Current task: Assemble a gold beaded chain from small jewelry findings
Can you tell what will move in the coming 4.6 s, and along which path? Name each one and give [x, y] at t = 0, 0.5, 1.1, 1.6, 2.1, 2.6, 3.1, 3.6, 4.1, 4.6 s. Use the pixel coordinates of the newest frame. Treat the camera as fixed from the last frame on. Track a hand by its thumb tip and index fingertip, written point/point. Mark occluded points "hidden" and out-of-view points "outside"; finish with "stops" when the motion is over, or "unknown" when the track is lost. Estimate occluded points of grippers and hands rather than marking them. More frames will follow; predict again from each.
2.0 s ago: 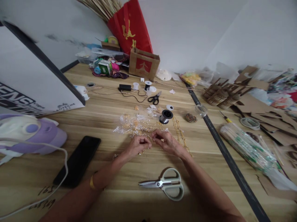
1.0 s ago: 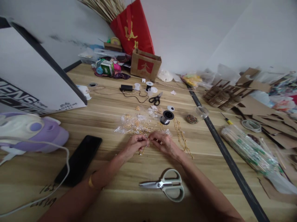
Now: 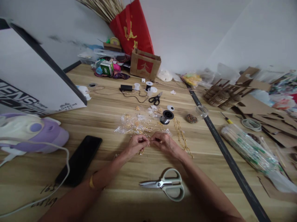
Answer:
right hand: [152, 142]/[150, 144] [153, 140]/[151, 143] [152, 141]/[151, 144] [156, 143]/[155, 142] [160, 141]/[160, 144] [160, 141]/[160, 144] [158, 141]/[158, 144] [157, 141]/[157, 144] [156, 141]/[156, 144] [154, 142]/[155, 145]

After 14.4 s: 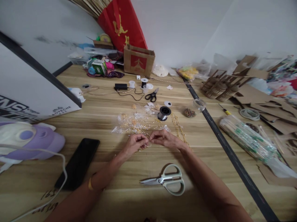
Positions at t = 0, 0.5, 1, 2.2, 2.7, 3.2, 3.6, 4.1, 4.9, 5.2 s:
right hand: [151, 141]/[150, 143] [156, 138]/[154, 140] [155, 141]/[152, 144] [154, 138]/[153, 138] [152, 139]/[151, 142] [151, 142]/[150, 143] [150, 145]/[150, 145] [150, 141]/[148, 138] [149, 140]/[146, 139] [149, 141]/[147, 141]

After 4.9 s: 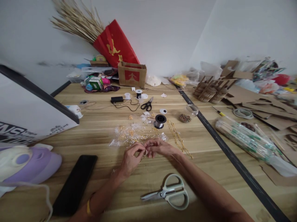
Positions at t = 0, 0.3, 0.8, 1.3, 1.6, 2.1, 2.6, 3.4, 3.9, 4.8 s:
left hand: [144, 149]/[146, 153] [145, 150]/[146, 153] [144, 150]/[145, 152] [145, 150]/[145, 151] [145, 147]/[144, 150] [144, 145]/[142, 148] [143, 145]/[142, 148] [146, 149]/[145, 151] stops
right hand: [147, 151]/[143, 150] [146, 152]/[144, 152] [148, 151]/[147, 151] [148, 149]/[148, 149] [147, 147]/[149, 148] [147, 148]/[150, 148] [149, 148]/[150, 149] [148, 147]/[149, 147] [149, 146]/[150, 147] [148, 144]/[149, 145]

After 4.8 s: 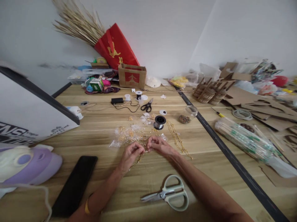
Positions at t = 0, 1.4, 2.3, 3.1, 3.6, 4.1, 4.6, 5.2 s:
right hand: [148, 145]/[149, 146] [147, 151]/[142, 148] [146, 145]/[146, 147] [147, 145]/[146, 146] [146, 145]/[145, 146] [147, 145]/[145, 140] [145, 147]/[143, 146] [146, 144]/[146, 146]

